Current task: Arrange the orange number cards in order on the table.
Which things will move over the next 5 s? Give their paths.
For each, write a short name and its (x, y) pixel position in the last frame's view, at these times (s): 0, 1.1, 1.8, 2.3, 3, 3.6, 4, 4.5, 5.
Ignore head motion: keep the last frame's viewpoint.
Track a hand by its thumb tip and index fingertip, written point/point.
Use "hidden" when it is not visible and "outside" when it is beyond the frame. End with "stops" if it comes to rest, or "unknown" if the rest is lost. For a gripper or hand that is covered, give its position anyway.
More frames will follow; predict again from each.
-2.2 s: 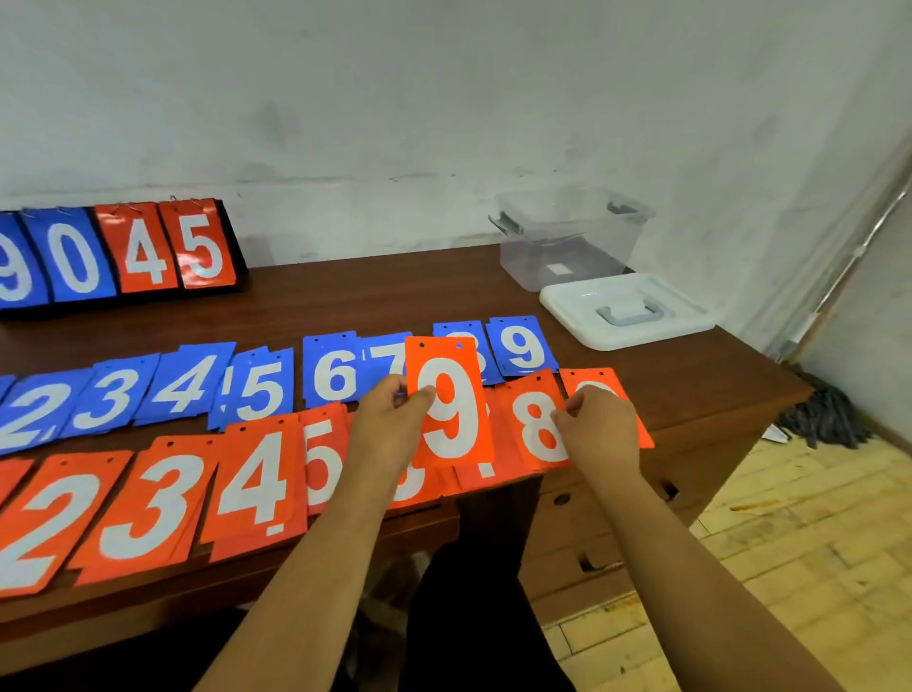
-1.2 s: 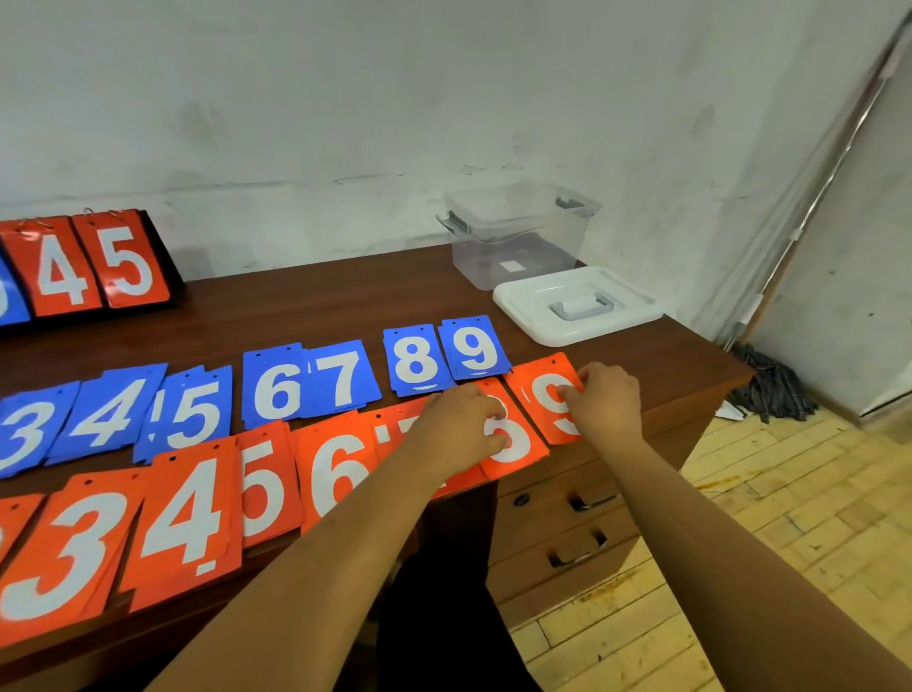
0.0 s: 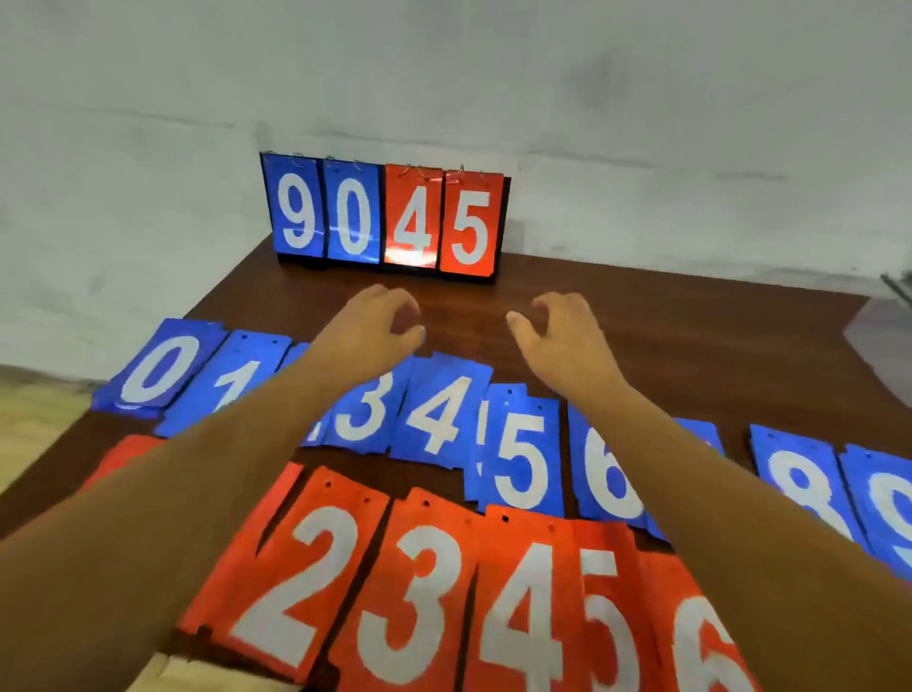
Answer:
blue number 0 cards: (157, 368) (174, 373) (129, 346) (128, 356) (185, 286) hidden hidden hidden hidden
blue number 1 cards: (228, 382) (228, 382) (241, 394) (244, 367) (229, 317) (209, 338) (219, 350) (196, 320) hidden
blue number 2 cards: (302, 374) (302, 374) (302, 374) (302, 374) (302, 374) (302, 374) (281, 388) (191, 283) (198, 192)
left hand: (422, 327)/(415, 313) (152, 350)/(128, 358) (109, 338)/(107, 326) (102, 343)/(113, 334) (173, 273)/(199, 271) (170, 304)/(177, 300) (180, 319)/(190, 319) (162, 293)/(177, 284) (202, 190)/(215, 203)
right hand: (510, 312)/(533, 305) (153, 361)/(178, 353) (218, 345)/(260, 317) (246, 313)/(266, 308) (238, 251)/(260, 232) (288, 334)/(325, 317) (309, 375)/(331, 344) (243, 272)/(237, 266) (256, 199)/(305, 202)

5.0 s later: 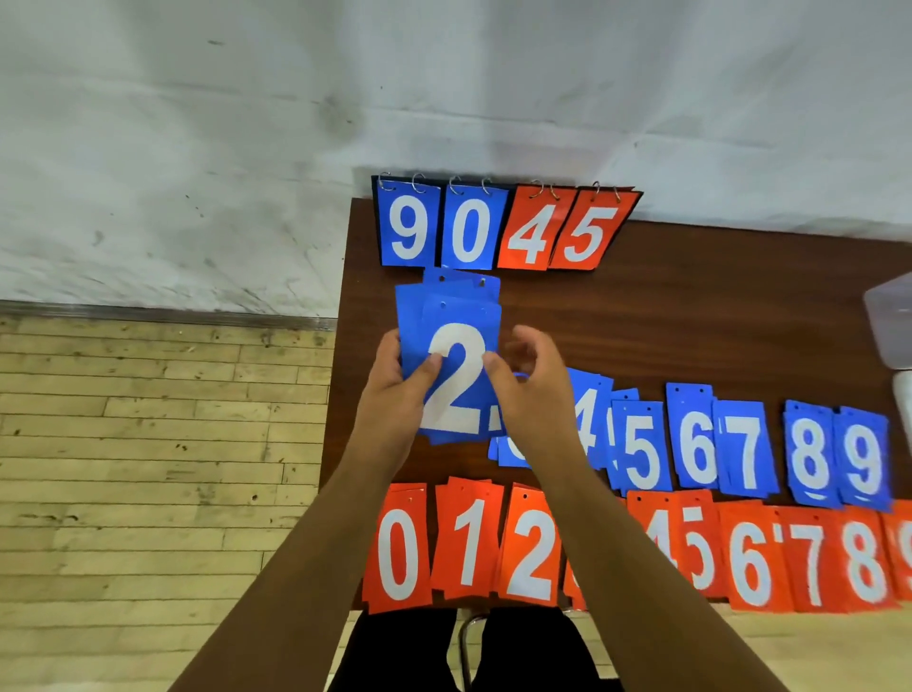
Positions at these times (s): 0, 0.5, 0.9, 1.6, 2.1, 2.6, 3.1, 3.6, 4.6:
blue number 2 cards: (456, 368) (398, 370) (376, 393) (497, 401) hidden hidden hidden hidden hidden
blue number 3 cards: (510, 445) (527, 405) (480, 399) (534, 398) (519, 394) (482, 406) (474, 409) hidden hidden
blue number 4 cards: (587, 417) (587, 417) (587, 417) (587, 417) (582, 415) (545, 412) (559, 398) (562, 406) (514, 410)
blue number 5 cards: (640, 445) (640, 445) (640, 445) (640, 445) (640, 445) (640, 445) (640, 445) (640, 445) (613, 400)
left hand: (442, 349)/(428, 332) (390, 369)/(376, 354) (372, 392)/(357, 383) (481, 398)/(472, 383) (511, 389)/(498, 374) (475, 401)/(462, 390) (467, 404)/(455, 394) (551, 387)/(547, 380) (511, 396)/(497, 379)
right hand: (491, 350)/(514, 324) (496, 420)/(511, 409) (469, 426)/(514, 394) (533, 397)/(537, 390) (583, 435)/(588, 407) (538, 426)/(571, 380) (574, 381)/(577, 380) (571, 391)/(582, 378) (620, 387)/(624, 378)

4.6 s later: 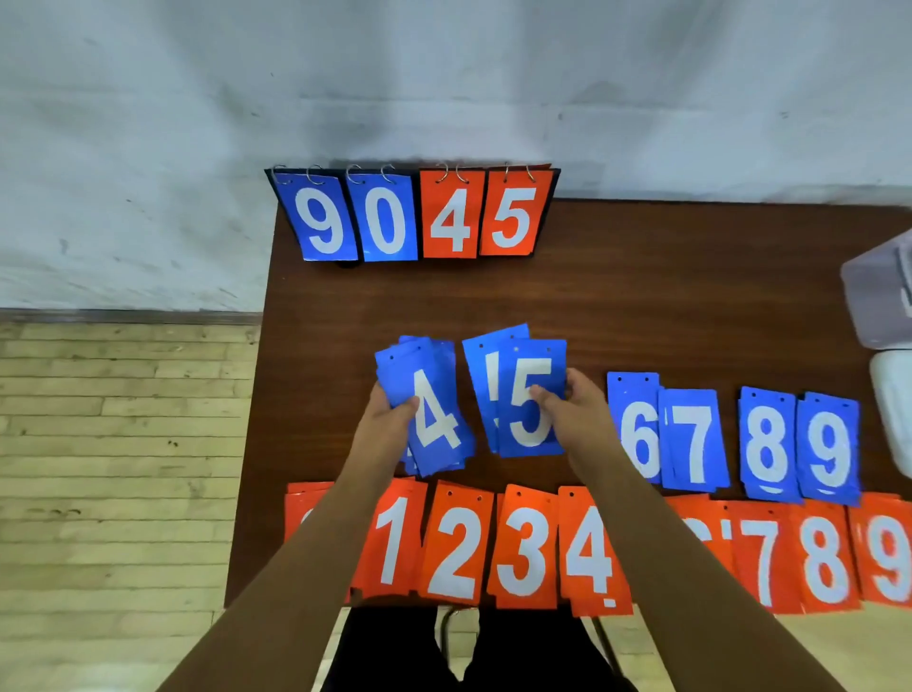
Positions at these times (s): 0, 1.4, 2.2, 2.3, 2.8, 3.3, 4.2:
blue number 5 cards: (524, 395) (569, 422) (550, 400) (579, 393) hidden hidden hidden
blue number 6 cards: (636, 428) (592, 416) (624, 374) (621, 384) (612, 408) (587, 419) hidden
blue number 7 cards: (693, 439) (693, 439) (693, 439) (693, 439) (688, 433) (655, 430) (679, 416)
left hand: (419, 393)/(409, 375) (561, 418)/(542, 404) (543, 397)/(519, 381) (580, 393)/(557, 374) (618, 403)/(596, 390) (594, 415)/(572, 404) (689, 413)/(667, 394)
right hand: (533, 381)/(543, 371) (602, 455)/(596, 416) (649, 368)/(645, 356) (635, 377)/(637, 364) (688, 429)/(750, 431) (659, 437)/(697, 411) (770, 430)/(776, 420)

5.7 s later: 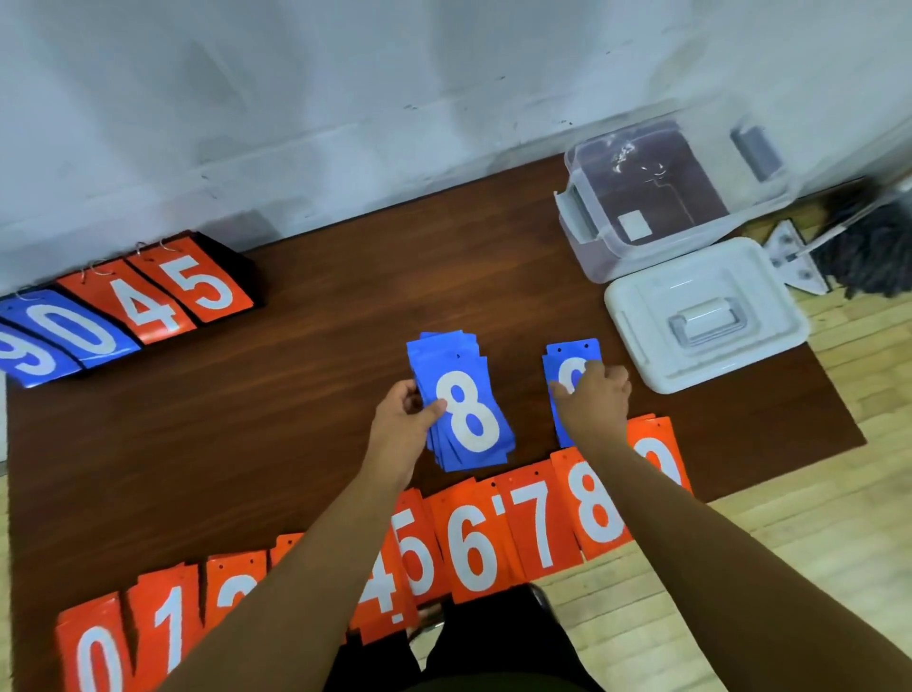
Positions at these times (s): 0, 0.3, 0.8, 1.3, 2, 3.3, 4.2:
blue number 8 cards: (462, 405) (459, 413) (425, 402) hidden hidden hidden hidden
blue number 9 cards: (573, 384) (566, 391) (503, 369) (461, 409) (448, 377) (445, 357) (439, 361)
left hand: (446, 400)/(433, 385) (444, 410)/(431, 396) (420, 397)/(407, 385) (426, 381)/(378, 347) (405, 359)/(416, 346) (426, 362)/(410, 350) (31, 617)/(23, 602)
right hand: (553, 384)/(588, 372) (550, 396)/(603, 374) (507, 370)/(510, 354) (468, 405)/(465, 377) (471, 380)/(464, 361) (461, 364)/(481, 344) (145, 551)/(172, 508)

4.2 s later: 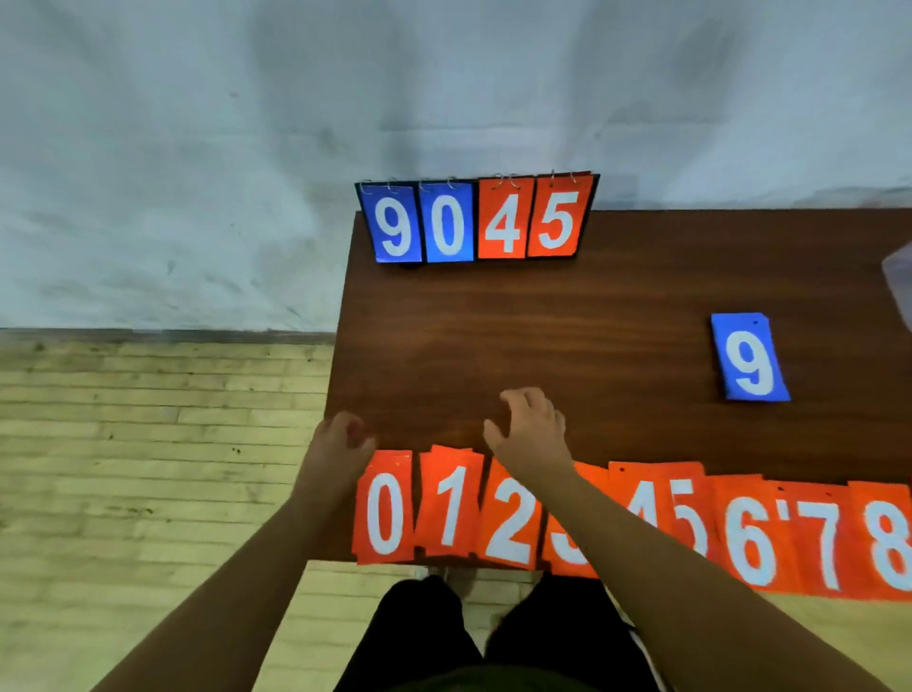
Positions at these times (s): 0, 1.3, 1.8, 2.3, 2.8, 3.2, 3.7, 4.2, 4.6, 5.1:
orange number 0 cards: (385, 507) (328, 439) (356, 451) hidden hidden hidden hidden hidden hidden hidden
orange number 1 cards: (449, 501) (385, 451) (397, 424) (438, 420) (411, 444) (385, 454) (406, 445) hidden hidden hidden
orange number 2 cards: (510, 518) (510, 518) (510, 518) (510, 518) (481, 486) (467, 480) (480, 455) (492, 463) (480, 456) (443, 477)
orange number 3 cards: (566, 542) (566, 542) (566, 542) (566, 542) (566, 542) (566, 542) (566, 542) (566, 502) (540, 488) (548, 481)
left hand: (373, 440)/(362, 427) (344, 408)/(348, 398) (371, 412)/(376, 394) (424, 438)/(431, 415) (392, 460)/(395, 437) (364, 482)/(365, 446) (395, 473)/(391, 434) (474, 453)/(472, 433) (468, 449)/(464, 427) (433, 466)/(427, 443)
right hand: (487, 421)/(501, 396) (394, 414)/(395, 397) (410, 418)/(420, 409) (428, 444)/(447, 425) (466, 498)/(472, 474) (454, 486)/(504, 460) (476, 442)/(485, 435) (545, 483)/(560, 470) (514, 509)/(538, 478) (524, 505)/(534, 455)

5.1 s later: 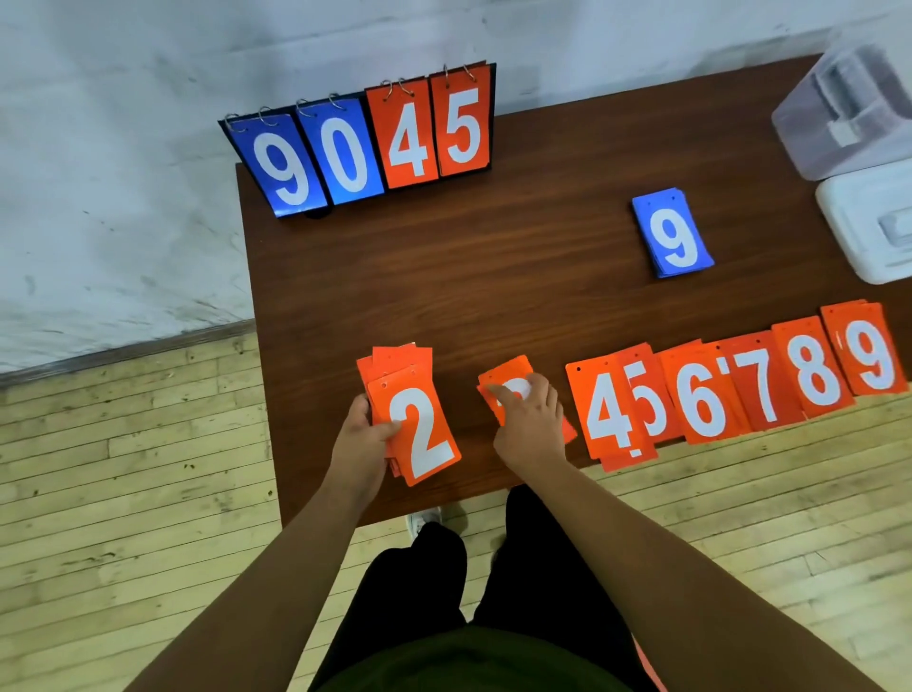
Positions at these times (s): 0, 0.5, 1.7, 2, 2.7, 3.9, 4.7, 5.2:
orange number 3 cards: (516, 397) (503, 413) (485, 392) (469, 400) hidden hidden hidden hidden
orange number 4 cards: (604, 411) (604, 411) (552, 402) (573, 389) (536, 386) hidden hidden hidden
orange number 5 cards: (646, 395) (646, 395) (646, 395) (646, 395) (635, 387) (617, 384) (576, 370) hidden
orange number 6 cards: (700, 394) (700, 394) (700, 394) (700, 394) (700, 394) (696, 388) (629, 386) (650, 371)
left hand: (399, 412)/(388, 392) (403, 418)/(389, 400) (467, 382)/(455, 365) (449, 389)/(441, 373) (520, 375)/(511, 358) (610, 366)/(596, 348) (569, 349)/(551, 336) (677, 343)/(671, 323)
right hand: (499, 425)/(497, 375) (509, 400)/(519, 392) (545, 424)/(585, 372) (587, 382)/(585, 380) (609, 402)/(621, 391) (661, 370)/(667, 367) (661, 375)/(671, 369) (696, 356)/(702, 360)

